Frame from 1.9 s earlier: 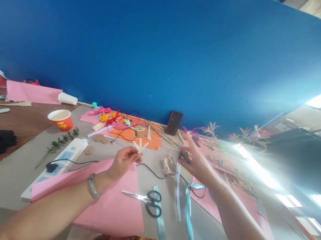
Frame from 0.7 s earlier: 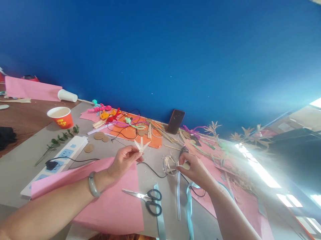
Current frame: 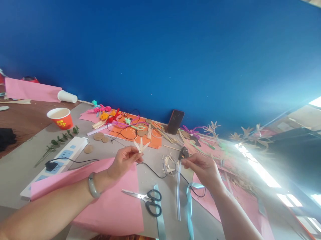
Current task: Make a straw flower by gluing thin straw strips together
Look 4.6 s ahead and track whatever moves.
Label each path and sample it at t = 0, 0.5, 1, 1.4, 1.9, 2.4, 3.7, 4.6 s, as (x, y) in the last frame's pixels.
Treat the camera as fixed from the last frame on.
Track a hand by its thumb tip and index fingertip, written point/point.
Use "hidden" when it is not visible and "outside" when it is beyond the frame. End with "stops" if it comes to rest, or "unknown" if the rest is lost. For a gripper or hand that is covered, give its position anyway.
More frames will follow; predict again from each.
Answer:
straw flower: (141, 147) (141, 147) (141, 148) (141, 148) (142, 148) (142, 148) (142, 150) (143, 153)
short thin straw strip: hidden hidden hidden (170, 166) (172, 163) (181, 156) (154, 151) (152, 155)
right hand: (182, 159)/(186, 165) (188, 156)/(186, 158) (192, 152)/(192, 140) (171, 164)/(171, 163) (172, 162)/(173, 167) (179, 156)/(180, 160) (157, 149)/(158, 151) (158, 151)/(159, 156)

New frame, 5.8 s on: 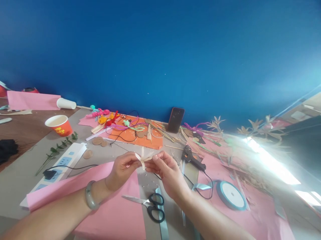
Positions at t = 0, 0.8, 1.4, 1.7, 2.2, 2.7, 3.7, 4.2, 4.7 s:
straw flower: (142, 161) (143, 165) (143, 168) (143, 170) (143, 172) (143, 173) (140, 170) (138, 166) (137, 165)
black hot glue gun: (190, 157) (190, 157) (190, 157) (190, 157) (190, 157) (190, 157) (190, 157) (188, 157) (198, 154)
short thin straw strip: (148, 159) (148, 162) (148, 164) (147, 165) (148, 164) (149, 165) (144, 161) (142, 159) (142, 158)
left hand: (140, 162)/(140, 166) (141, 166)/(141, 168) (141, 169)/(140, 171) (141, 170)/(141, 172) (141, 170)/(143, 172) (141, 170)/(143, 171) (142, 171)/(141, 170) (144, 172)/(141, 173) (144, 172)/(141, 171)
right hand: (154, 154)/(157, 159) (154, 156)/(158, 160) (154, 157)/(156, 162) (153, 159)/(156, 164) (151, 164)/(154, 166) (147, 169)/(148, 170) (191, 155)/(194, 157) (199, 165)/(194, 158) (194, 157)/(200, 164)

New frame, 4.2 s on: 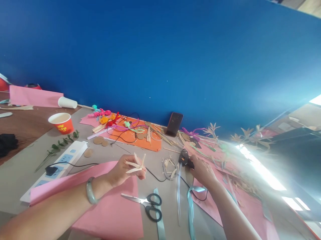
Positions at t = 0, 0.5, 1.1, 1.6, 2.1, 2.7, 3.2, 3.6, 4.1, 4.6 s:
straw flower: (139, 166) (139, 165) (139, 162) (139, 161) stops
black hot glue gun: (186, 159) (196, 156) (167, 174) (156, 170) (154, 167) (155, 167) (156, 167) (158, 166) stops
short thin straw strip: (143, 159) (143, 159) (143, 156) (143, 155) stops
right hand: (195, 168)/(190, 161) (191, 160)/(196, 167) (171, 184)/(170, 189) (164, 178)/(165, 183) (162, 175)/(165, 185) (161, 175)/(163, 184) (161, 175)/(170, 190) (162, 175)/(169, 189) (162, 175)/(166, 185) (162, 175)/(166, 186)

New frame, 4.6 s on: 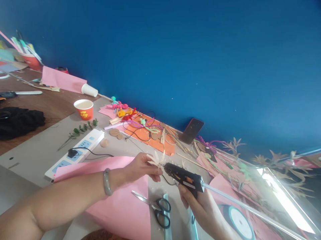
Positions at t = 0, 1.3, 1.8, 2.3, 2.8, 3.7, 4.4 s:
straw flower: (158, 162) (158, 162) (158, 162) (158, 162) (157, 161) (161, 175) (162, 177)
black hot glue gun: (186, 177) (185, 181) (185, 182) (186, 182) (217, 170) (215, 173) (215, 173)
short thin straw strip: (163, 156) (163, 157) (164, 157) (163, 157) (162, 156) (165, 165) (165, 168)
left hand: (165, 173)/(161, 171) (166, 173)/(161, 174) (166, 172)/(160, 173) (165, 172)/(160, 173) (164, 171)/(158, 169) (163, 178)/(158, 176) (165, 179)/(159, 179)
right hand: (180, 184)/(182, 196) (179, 187)/(186, 204) (179, 187)/(185, 205) (180, 188)/(187, 207) (207, 172)/(203, 183) (195, 179)/(193, 166) (166, 180)/(165, 176)

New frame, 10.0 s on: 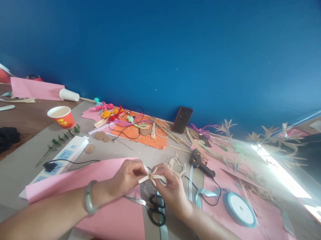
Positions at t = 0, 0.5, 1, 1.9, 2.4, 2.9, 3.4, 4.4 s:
straw flower: (150, 177) (150, 177) (150, 177) (150, 170) (147, 162) (150, 167) (152, 172) (151, 175)
left hand: (153, 179)/(148, 181) (153, 179)/(148, 181) (151, 178)/(148, 181) (149, 173)/(146, 176) (150, 169)/(146, 171) (151, 177)/(149, 178) (153, 180)/(153, 181) (150, 177)/(150, 180)
right hand: (152, 176)/(152, 178) (153, 176)/(152, 179) (153, 177)/(152, 179) (152, 176)/(151, 174) (157, 173)/(158, 167) (150, 177)/(149, 180) (152, 176)/(151, 183) (151, 176)/(151, 184)

